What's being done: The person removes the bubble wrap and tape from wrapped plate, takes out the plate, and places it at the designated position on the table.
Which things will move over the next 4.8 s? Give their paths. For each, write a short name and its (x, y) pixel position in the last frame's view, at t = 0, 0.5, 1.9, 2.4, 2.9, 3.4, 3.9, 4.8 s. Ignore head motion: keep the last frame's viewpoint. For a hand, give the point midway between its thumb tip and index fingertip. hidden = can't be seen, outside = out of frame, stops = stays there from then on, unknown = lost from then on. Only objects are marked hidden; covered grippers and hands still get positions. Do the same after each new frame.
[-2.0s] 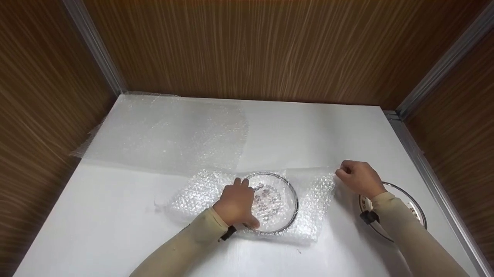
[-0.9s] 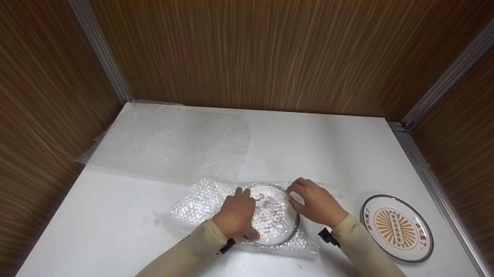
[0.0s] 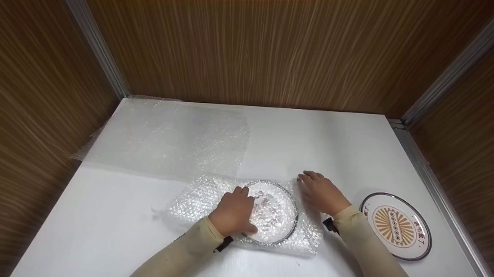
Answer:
left hand: (256, 218) (241, 177) (240, 171) (254, 197) (254, 204) stops
right hand: (306, 183) (308, 189) (305, 190) (281, 210) (271, 233) (271, 240) (274, 236) (261, 239)

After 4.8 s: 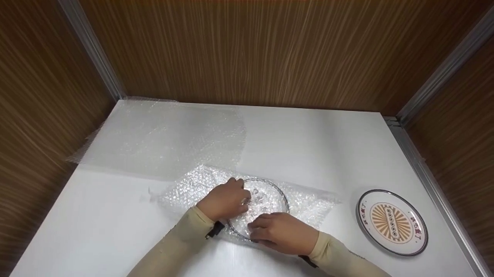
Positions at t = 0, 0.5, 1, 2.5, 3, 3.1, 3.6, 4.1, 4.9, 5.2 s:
left hand: (251, 202) (250, 202) (239, 190) (243, 203) (244, 203) (245, 202) (244, 201) (245, 201) (246, 198) (242, 211)
right hand: (259, 238) (259, 234) (266, 231) (265, 227) (270, 216) (273, 216) (275, 215) (275, 211) (276, 207) (274, 207)

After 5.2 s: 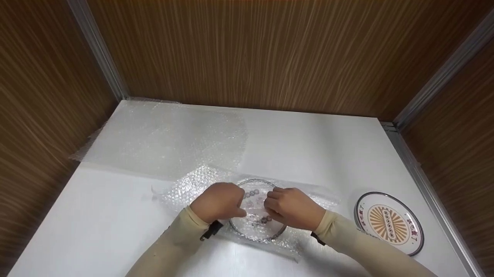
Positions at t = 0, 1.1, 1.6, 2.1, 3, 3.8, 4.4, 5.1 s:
clear bubble wrap sheet: (252, 210) (253, 202) stops
left hand: (244, 210) (259, 231) (258, 231) (259, 231) (261, 231) (259, 230) (226, 186) (174, 188)
right hand: (276, 206) (292, 158) (295, 137) (288, 137) (280, 168) (280, 170) (300, 161) (315, 174)

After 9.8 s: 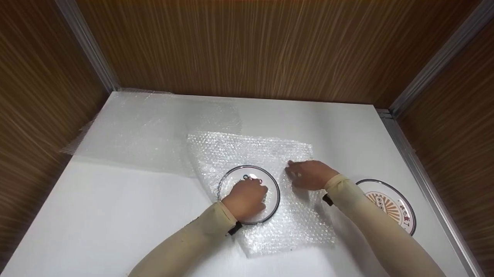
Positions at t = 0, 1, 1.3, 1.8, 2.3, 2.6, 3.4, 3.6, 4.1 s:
clear bubble wrap sheet: (259, 191) (259, 191) (259, 191) (258, 192) (256, 193) (254, 193) (248, 195) stops
left hand: (266, 200) (267, 192) (265, 190) (261, 190) (238, 197) (220, 204) (182, 241) (188, 215) (188, 160)
right hand: (293, 171) (294, 174) (295, 173) (296, 181) (298, 180) (298, 182) (294, 177) stops

